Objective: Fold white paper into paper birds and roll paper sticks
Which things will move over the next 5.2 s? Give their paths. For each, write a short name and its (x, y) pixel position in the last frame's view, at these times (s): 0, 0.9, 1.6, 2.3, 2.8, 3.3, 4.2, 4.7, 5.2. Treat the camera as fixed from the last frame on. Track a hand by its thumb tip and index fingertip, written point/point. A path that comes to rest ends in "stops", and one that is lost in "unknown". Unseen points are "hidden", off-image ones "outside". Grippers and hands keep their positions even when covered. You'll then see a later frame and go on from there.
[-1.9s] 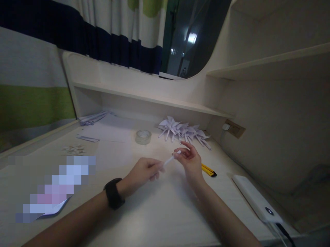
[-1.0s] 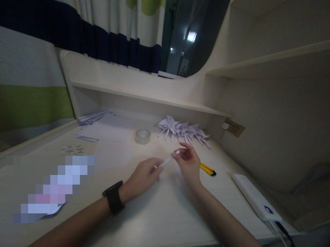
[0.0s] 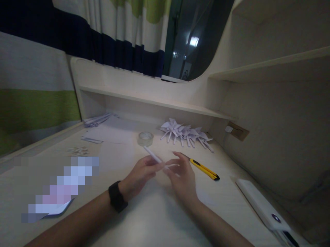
rolled white paper stick: (159, 161) (160, 168) (159, 172) stops
left hand: (165, 165)/(164, 164) (157, 168)/(159, 169) (159, 173)/(158, 176) (159, 173)/(158, 176) stops
right hand: (165, 168)/(173, 153) (169, 170)/(171, 154) (167, 169)/(168, 166) (165, 173)/(168, 166) (168, 174)/(168, 158) stops

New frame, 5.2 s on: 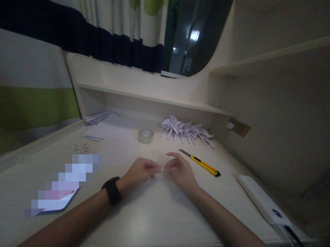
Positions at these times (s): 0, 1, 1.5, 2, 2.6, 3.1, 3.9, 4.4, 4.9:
left hand: (162, 168)/(161, 172) (162, 172)/(160, 177) (162, 172)/(160, 178) (162, 172)/(160, 178) (162, 172)/(160, 177) (163, 172)/(161, 177) (163, 171)/(162, 175) (161, 174)/(163, 174) (158, 175)/(160, 177)
right hand: (166, 170)/(167, 156) (164, 175)/(165, 170) (163, 177)/(164, 172) (163, 175)/(165, 172) (163, 175)/(165, 172) (164, 174)/(165, 172) (163, 174)/(165, 171) (163, 176)/(164, 175) (164, 176)/(164, 174)

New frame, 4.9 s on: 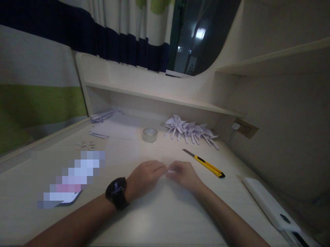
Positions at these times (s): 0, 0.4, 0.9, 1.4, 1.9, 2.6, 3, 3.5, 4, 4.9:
rolled white paper stick: (168, 172) (168, 171) (167, 170) (168, 173) (166, 169) (165, 167) (166, 166) (165, 166) (166, 163) (166, 167)
left hand: (162, 173)/(164, 176) (162, 173)/(165, 175) (162, 172)/(166, 174) (163, 173)/(166, 175) (160, 168)/(164, 172) (162, 167)/(164, 169) (162, 167)/(165, 168) (163, 169)/(165, 164) (159, 165)/(161, 165) (164, 169)/(167, 167)
right hand: (168, 175)/(168, 173) (168, 175)/(167, 171) (168, 174)/(167, 172) (168, 177)/(168, 178) (168, 172)/(166, 170) (172, 171)/(165, 169) (172, 169)/(165, 166) (170, 167)/(166, 167) (173, 166)/(169, 162) (170, 169)/(166, 167)

